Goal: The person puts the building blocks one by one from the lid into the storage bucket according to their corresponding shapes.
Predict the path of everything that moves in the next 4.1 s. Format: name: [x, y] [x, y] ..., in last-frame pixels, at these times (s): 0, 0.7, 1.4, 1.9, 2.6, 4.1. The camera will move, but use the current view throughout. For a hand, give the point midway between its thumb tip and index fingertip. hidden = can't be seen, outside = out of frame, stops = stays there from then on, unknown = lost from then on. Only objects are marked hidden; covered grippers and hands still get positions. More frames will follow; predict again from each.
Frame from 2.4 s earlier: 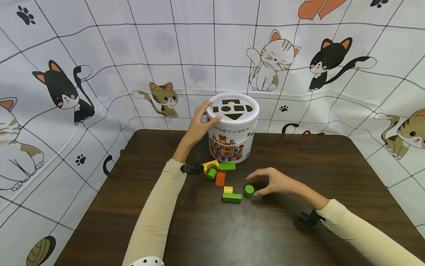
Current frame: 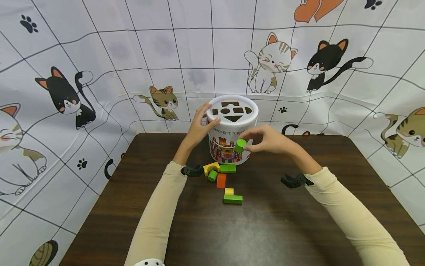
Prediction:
green cylinder block: [240, 146] [232, 111] [227, 105] [225, 108] hidden hidden
right hand: [239, 145] [231, 111] [225, 105] [224, 107] [224, 107] [234, 152]

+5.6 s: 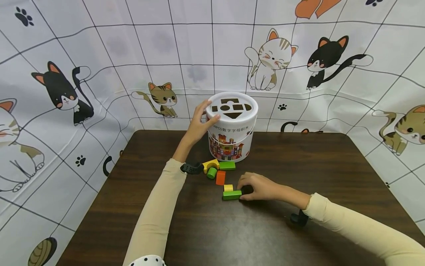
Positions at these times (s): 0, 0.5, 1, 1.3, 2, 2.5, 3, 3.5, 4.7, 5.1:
long green rectangular block: [232, 195] [232, 194] [235, 181] [238, 167] [237, 115] [226, 104] [223, 101] [219, 103] [217, 105] hidden
right hand: [236, 194] [235, 190] [237, 177] [239, 161] [239, 109] [227, 98] [224, 95] [219, 96] [214, 99] [214, 99]

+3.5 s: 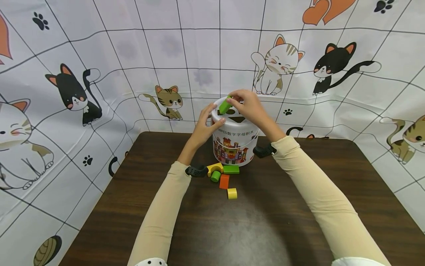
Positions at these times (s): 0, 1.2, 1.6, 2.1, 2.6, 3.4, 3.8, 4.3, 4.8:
right hand: [225, 100] [220, 102] [220, 102] [223, 104] [233, 122] [233, 178] [229, 194] [231, 197] [234, 198]

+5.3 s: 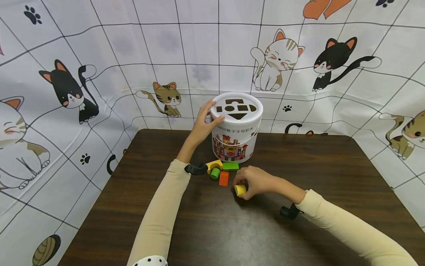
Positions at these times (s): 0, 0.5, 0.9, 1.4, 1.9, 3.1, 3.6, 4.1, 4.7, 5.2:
yellow semicircle block: [240, 191] [244, 173] [250, 155] [258, 128] [260, 103] [255, 102] [254, 104] hidden hidden hidden
right hand: [235, 192] [239, 175] [245, 158] [255, 129] [257, 105] [251, 103] [250, 105] [251, 104] [251, 104] [250, 112]

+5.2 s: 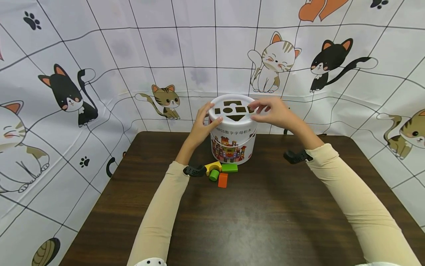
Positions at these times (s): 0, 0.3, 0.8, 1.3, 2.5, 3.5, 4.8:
orange triangular block: [222, 180] [222, 180] [222, 180] [222, 180] [227, 184] [232, 185] [235, 172]
right hand: [248, 113] [246, 123] [234, 152] [222, 175] [223, 185] [228, 186] [233, 170]

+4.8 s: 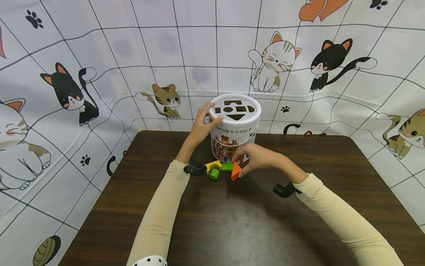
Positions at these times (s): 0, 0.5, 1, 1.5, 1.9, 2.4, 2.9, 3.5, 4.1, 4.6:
orange triangular block: [236, 171] [236, 135] [239, 113] [237, 112] [236, 112] hidden hidden hidden hidden hidden
right hand: [233, 169] [235, 135] [239, 115] [237, 113] [236, 113] [235, 113] [236, 114] [237, 121] [221, 161] [213, 177]

